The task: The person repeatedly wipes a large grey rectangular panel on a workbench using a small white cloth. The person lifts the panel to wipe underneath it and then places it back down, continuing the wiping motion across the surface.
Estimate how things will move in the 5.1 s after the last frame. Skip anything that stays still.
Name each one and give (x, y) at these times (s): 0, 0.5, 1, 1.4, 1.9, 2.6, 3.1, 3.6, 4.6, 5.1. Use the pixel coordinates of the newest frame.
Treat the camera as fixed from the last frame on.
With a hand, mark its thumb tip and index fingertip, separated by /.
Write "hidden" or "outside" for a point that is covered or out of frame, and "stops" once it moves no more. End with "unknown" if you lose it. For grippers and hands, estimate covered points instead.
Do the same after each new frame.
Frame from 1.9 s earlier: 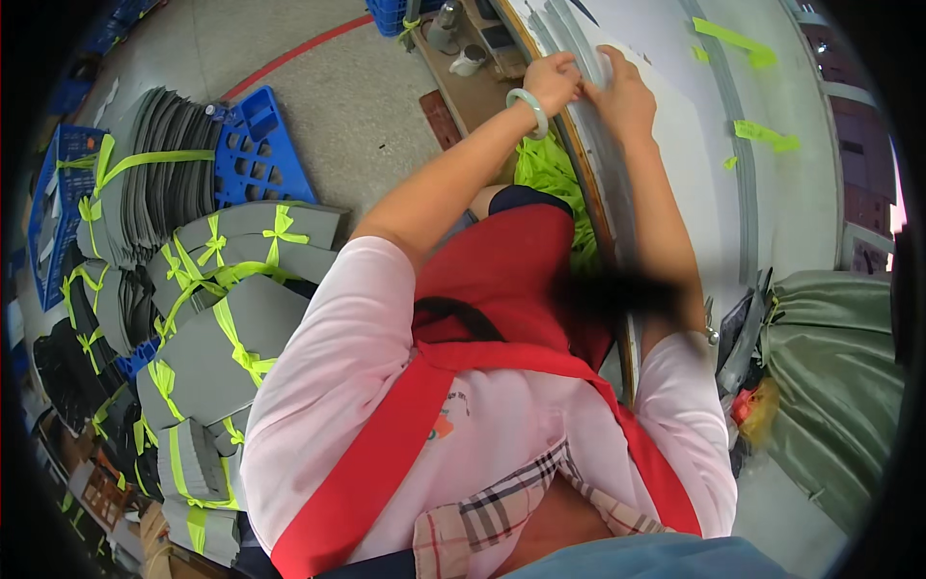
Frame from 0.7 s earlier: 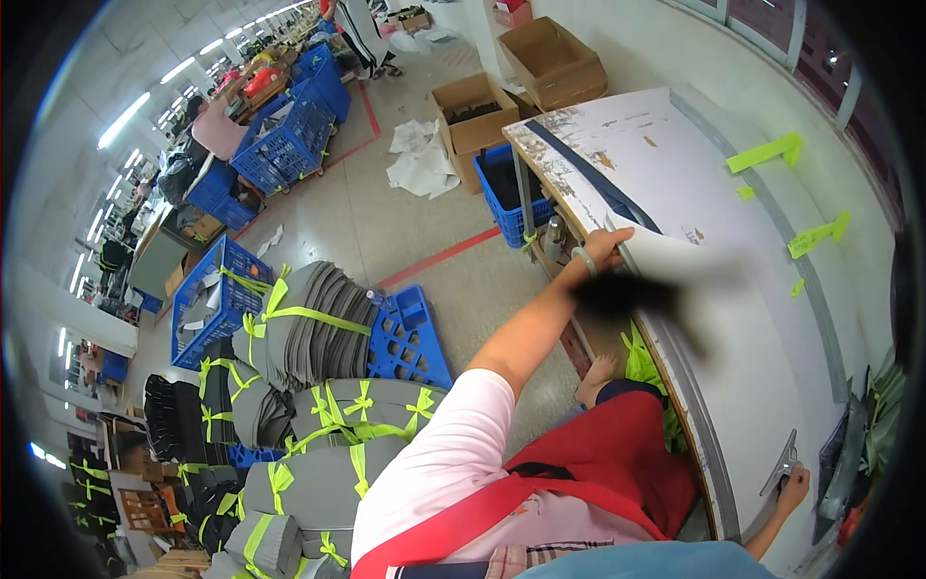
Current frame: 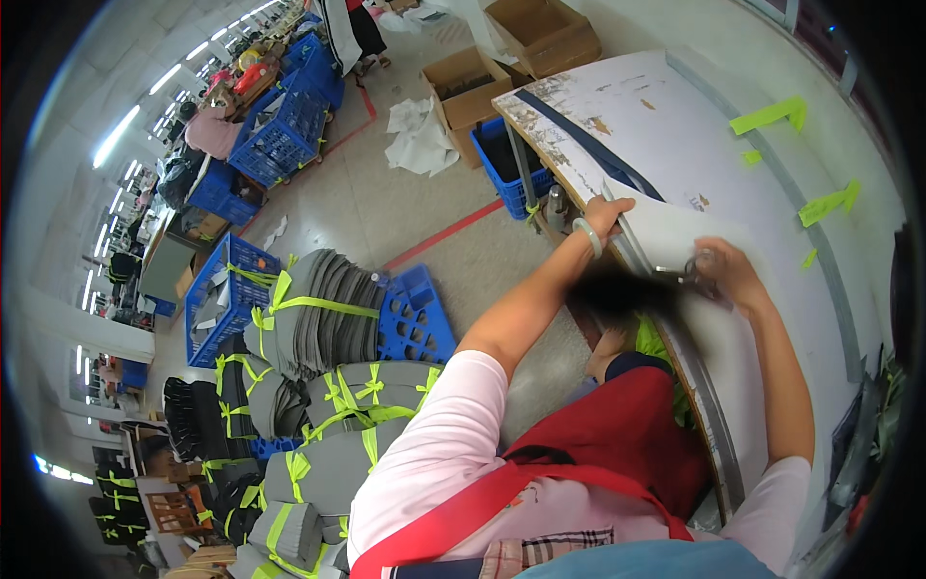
large metal clip: (692, 278) (707, 273) (685, 193) (686, 202) (680, 198) (675, 206) (676, 227) stops
grey sheet with white backing: (731, 333) (731, 340) (731, 316) (737, 315) (720, 299) (713, 303) (708, 335) (708, 335) (755, 354) (677, 196)
stack of grey sheets: (692, 373) (683, 368) (667, 352) (658, 351) (655, 349) (652, 347) (706, 392) stops
left hand: (630, 201)/(627, 200) (628, 207)/(625, 204) (629, 203)/(625, 195) (624, 206)/(622, 195) (621, 203)/(620, 195) (626, 208)/(625, 196) (581, 208)/(552, 184) (738, 460)/(755, 452) (786, 475)/(790, 462) (616, 110)/(600, 115)
right hand: (699, 264)/(695, 244) (716, 276)/(713, 256) (686, 177)/(689, 166) (670, 187)/(667, 173) (671, 173)/(670, 174) (651, 176)/(654, 183) (689, 236)/(691, 224) (747, 519)/(767, 505) (785, 531)/(792, 525) (771, 484)/(773, 479)

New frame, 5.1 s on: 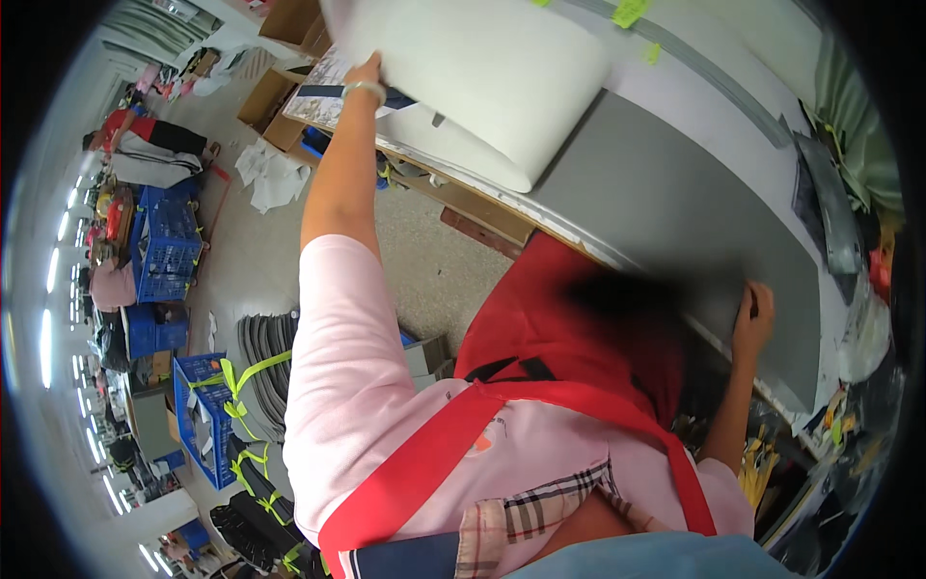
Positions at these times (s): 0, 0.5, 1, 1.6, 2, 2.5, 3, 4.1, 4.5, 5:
grey sheet with white backing: (499, 80) (473, 94) (480, 82) stops
grey sheet with white backing: (651, 195) (651, 195) (651, 195) (689, 224) (684, 229) (707, 222) (691, 224) (715, 237) stops
stack of grey sheets: (637, 232) (637, 232) (637, 232) (658, 242) (650, 251) (658, 244) (655, 244) (684, 263) stops
grey slotted template panel: (825, 203) (825, 203) (825, 203) (825, 203) (825, 203) (825, 203) (825, 203) (825, 203) (825, 203) (828, 235)
left hand: (387, 46)/(381, 59) (360, 95)/(352, 105) (611, 209)/(626, 185) (658, 236)/(653, 235) (643, 257)/(644, 244) (629, 246)/(631, 241) (641, 241)/(641, 241) (614, 244)/(648, 250) (601, 248)/(629, 244) (697, 319)/(716, 316)
right hand: (751, 290)/(751, 284) (753, 295)/(754, 288) (703, 308)/(715, 287) (708, 276)/(708, 275) (694, 287)/(698, 284) (686, 290)/(687, 283) (689, 292)/(694, 286) (722, 300)/(723, 291) (830, 275)/(827, 280) (834, 261)/(834, 264)

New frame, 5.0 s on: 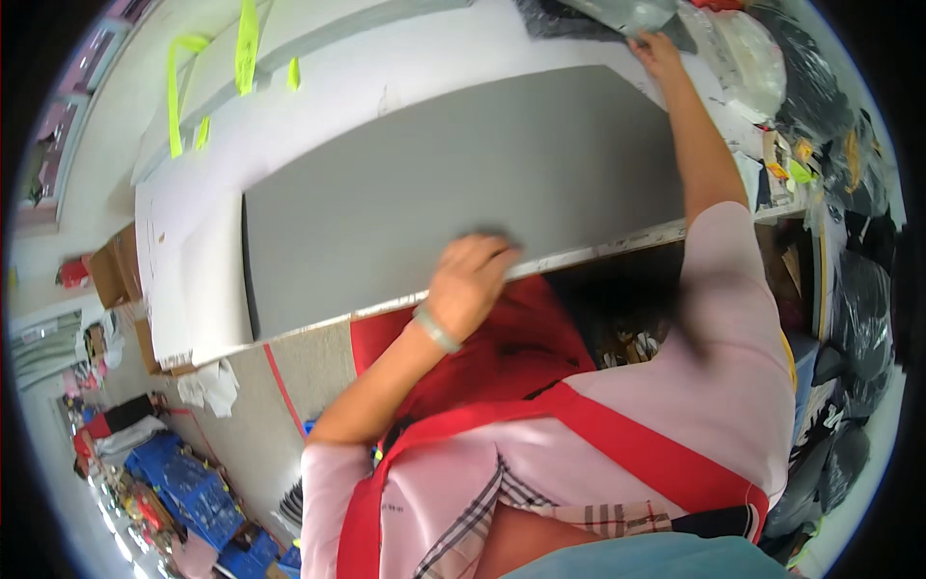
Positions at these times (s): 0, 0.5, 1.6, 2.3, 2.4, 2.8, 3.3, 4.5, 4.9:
grey slotted template panel: (622, 12) (638, 21) (403, 180) (403, 180) (403, 180) (403, 180) (403, 180) (403, 180) (413, 153)
small white chalk piece: hidden hidden hidden (482, 160) (482, 160) (482, 160) (482, 160) (482, 160) (510, 137)
left hand: (504, 272)/(519, 253) (581, 268)/(590, 261) (321, 289)/(320, 267) (401, 295)/(400, 272) (366, 302)/(369, 286) (205, 498)/(187, 503) outside (206, 439)/(189, 430) (323, 281)/(323, 272)
right hand: (654, 27)/(657, 29) (667, 65)/(669, 54) (355, 403)/(344, 354) (392, 410)/(379, 381) (408, 331)/(401, 312) (616, 308)/(608, 266) outside (475, 110)/(452, 74) (508, 134)/(514, 129)

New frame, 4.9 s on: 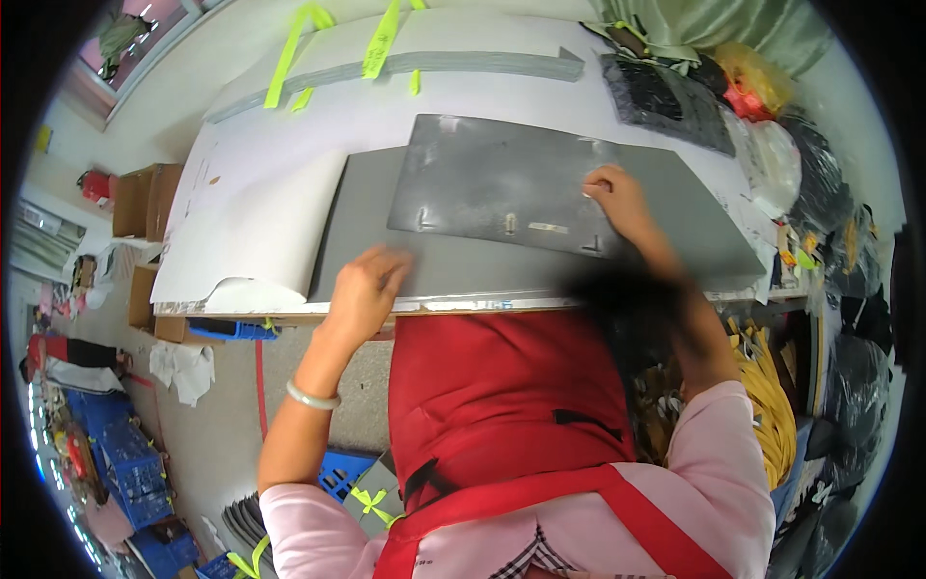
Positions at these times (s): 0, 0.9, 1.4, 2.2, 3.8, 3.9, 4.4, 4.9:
grey slotted template panel: (509, 182) (500, 200) (499, 198) (501, 206) (510, 218) stops
small white chalk piece: (587, 191) hidden hidden hidden hidden hidden hidden (625, 259)
left hand: (403, 267)/(405, 258) (409, 277)/(408, 266) (407, 277)/(407, 265) (415, 280)/(412, 269) (425, 294)/(422, 285) (426, 296)/(421, 283) (552, 216)/(544, 219) (546, 219)/(540, 215)
right hand: (587, 188)/(591, 186) (591, 256)/(594, 252) (585, 260)/(591, 255) (595, 265)/(603, 260) (602, 284)/(613, 276) (602, 284)/(613, 276) (612, 285)/(619, 277) (627, 261)/(624, 250)

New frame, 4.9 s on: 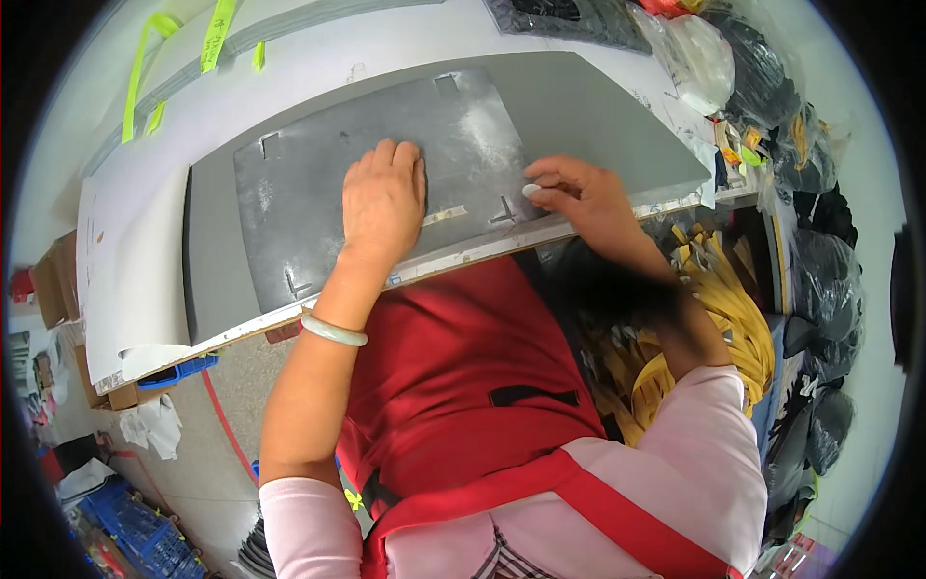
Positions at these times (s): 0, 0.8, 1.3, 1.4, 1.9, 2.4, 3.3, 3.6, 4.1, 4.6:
small white chalk piece: (531, 190) (513, 196) (490, 111) (470, 84) (461, 75) (470, 82) (286, 124) (288, 128) (315, 260) (311, 247)
left hand: (421, 165)/(412, 163) (422, 163)/(415, 162) (422, 164)/(417, 147) (422, 168)/(418, 135) (425, 167)/(420, 136) (429, 163)/(421, 134) (451, 155)/(433, 107) (454, 156)/(438, 112) (464, 156)/(447, 125) (446, 145)/(437, 122)
right hand: (535, 193)/(528, 179) (517, 202)/(523, 200) (492, 114)/(492, 114) (477, 85)/(479, 84) (459, 74)/(463, 69) (466, 75)/(471, 75) (285, 121)/(293, 112) (280, 123)/(292, 122) (308, 252)/(320, 248) (313, 254)/(317, 238)

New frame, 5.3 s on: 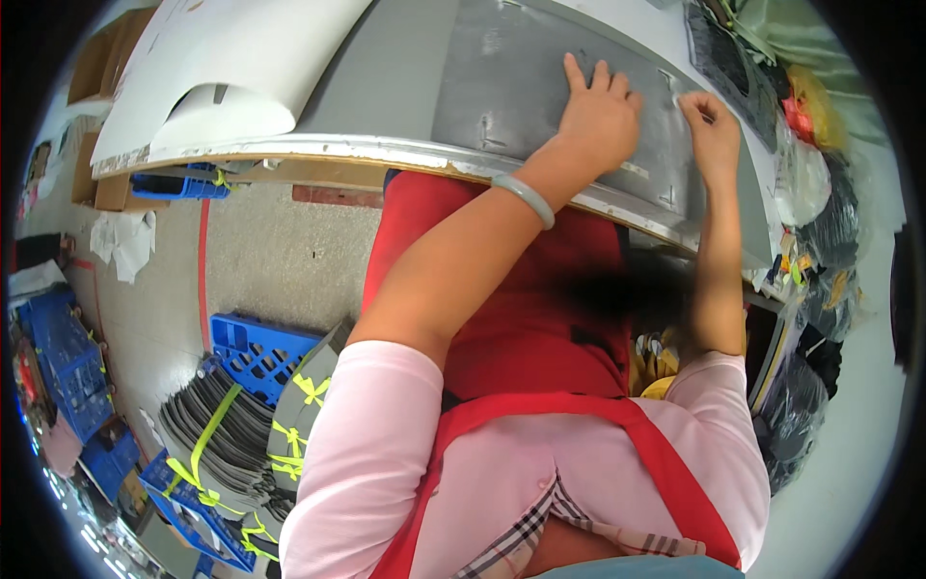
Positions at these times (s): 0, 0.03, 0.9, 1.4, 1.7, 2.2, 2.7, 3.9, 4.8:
grey sheet with white backing: (391, 72) (391, 72) (594, 128) (493, 84) (491, 40) (271, 40) (316, 8) stops
grey slotted template panel: (574, 98) (574, 98) (616, 51) (657, 28) (692, 32) (647, 57) (571, 96) (570, 102) (564, 98)
small white chalk piece: (680, 100) (687, 112) (703, 110) (748, 113) (808, 168) (747, 142) (671, 117) (670, 117) (660, 116)
left hand: (630, 116)/(627, 93) (628, 115)/(626, 92) (569, 173)/(575, 147) (703, 175)/(715, 156) outside (152, 116)/(150, 123) (235, 54)/(232, 34) (480, 152)/(480, 132) (481, 154)/(479, 135)
right hand: (682, 101)/(680, 99) (684, 110)/(683, 109) (706, 115)/(693, 103) (749, 114)/(739, 99) (807, 173)/(799, 149) (747, 146)/(733, 127) (675, 118)/(669, 120) (673, 122)/(672, 124) (663, 119)/(665, 121)

